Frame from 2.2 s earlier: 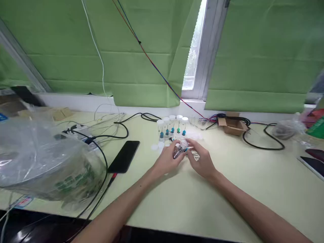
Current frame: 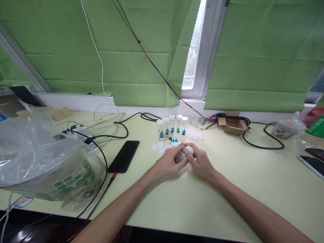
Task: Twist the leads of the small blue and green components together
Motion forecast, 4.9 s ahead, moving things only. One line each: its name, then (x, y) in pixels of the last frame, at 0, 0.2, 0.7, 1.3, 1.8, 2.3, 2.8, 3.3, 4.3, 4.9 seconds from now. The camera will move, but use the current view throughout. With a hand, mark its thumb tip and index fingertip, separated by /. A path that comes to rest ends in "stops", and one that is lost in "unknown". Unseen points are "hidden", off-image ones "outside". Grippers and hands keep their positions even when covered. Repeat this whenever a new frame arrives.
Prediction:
left hand: (189, 159)/(189, 156) (189, 160)/(188, 157) (190, 159)/(184, 160) (190, 158)/(184, 160) (190, 159)/(186, 161) (190, 163)/(186, 164) stops
right hand: (186, 150)/(182, 148) (186, 150)/(181, 148) (187, 149)/(182, 149) (186, 150)/(182, 149) (186, 150)/(183, 151) (186, 151)/(188, 158) stops

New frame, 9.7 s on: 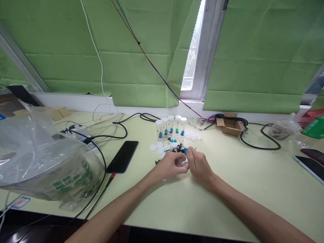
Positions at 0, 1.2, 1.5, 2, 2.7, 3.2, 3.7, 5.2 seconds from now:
clear tube with white caps and blue component: (184, 162) (184, 149) (184, 151) (185, 153) (185, 153) (190, 153) (186, 147) (154, 132)
left hand: (186, 167)/(180, 167) (185, 150)/(184, 148) (179, 143)/(179, 152) (178, 144)/(177, 155) (177, 146)/(177, 156) (186, 151)/(181, 163) (189, 155)/(184, 159) (158, 139)/(154, 137)
right hand: (189, 151)/(190, 159) (199, 139)/(196, 146) (192, 145)/(193, 145) (195, 145)/(198, 154) (196, 145)/(198, 154) (199, 141)/(200, 145) (189, 146)/(194, 135) (192, 144)/(189, 143)

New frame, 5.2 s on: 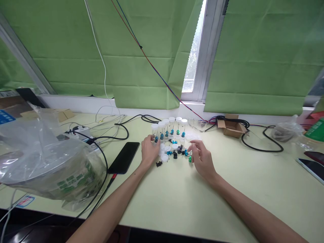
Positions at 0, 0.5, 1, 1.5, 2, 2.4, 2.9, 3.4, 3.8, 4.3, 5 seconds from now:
left hand: (159, 140)/(156, 138) (158, 141)/(150, 133) (183, 162)/(186, 162) (185, 166)/(188, 168) stops
right hand: (193, 145)/(190, 145) (191, 145)/(188, 147) (188, 148)/(187, 152) (189, 142)/(188, 144) (197, 126)/(194, 122) (195, 127)/(192, 122) (194, 129)/(191, 124) (194, 130)/(191, 126) (194, 130)/(191, 126) (193, 131)/(189, 127) (188, 137)/(188, 141)

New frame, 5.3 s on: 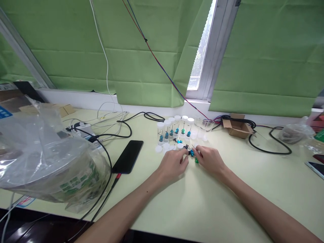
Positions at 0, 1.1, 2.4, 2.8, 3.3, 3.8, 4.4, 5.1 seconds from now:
small green component: (196, 160) hidden (187, 154) (187, 156) (188, 157) (189, 158) stops
left hand: (186, 157)/(188, 159) (187, 159)/(189, 155) (189, 156)/(182, 161) (189, 158)/(184, 162) (190, 159)/(186, 164) (191, 160)/(186, 165) stops
right hand: (194, 149)/(199, 156) (192, 154)/(193, 158) (201, 150)/(199, 152) (200, 150)/(198, 152) (199, 149)/(199, 152) (200, 150)/(199, 152) (206, 153)/(207, 157) (211, 156)/(208, 160)

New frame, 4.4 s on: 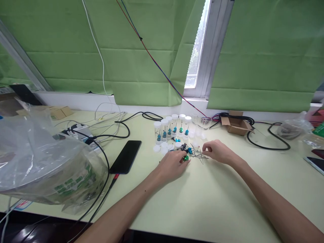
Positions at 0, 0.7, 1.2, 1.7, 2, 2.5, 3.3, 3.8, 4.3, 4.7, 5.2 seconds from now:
thin metal pin: hidden hidden hidden (201, 149) (201, 146) (199, 144) (199, 141) (199, 140) (193, 146) stops
right hand: (203, 151)/(205, 155) (208, 154)/(206, 158) (210, 152)/(208, 157) (213, 151)/(208, 155) (212, 149)/(206, 153) (203, 144)/(199, 147) (201, 142)/(198, 142) (203, 141)/(199, 140) (198, 148)/(193, 147) stops

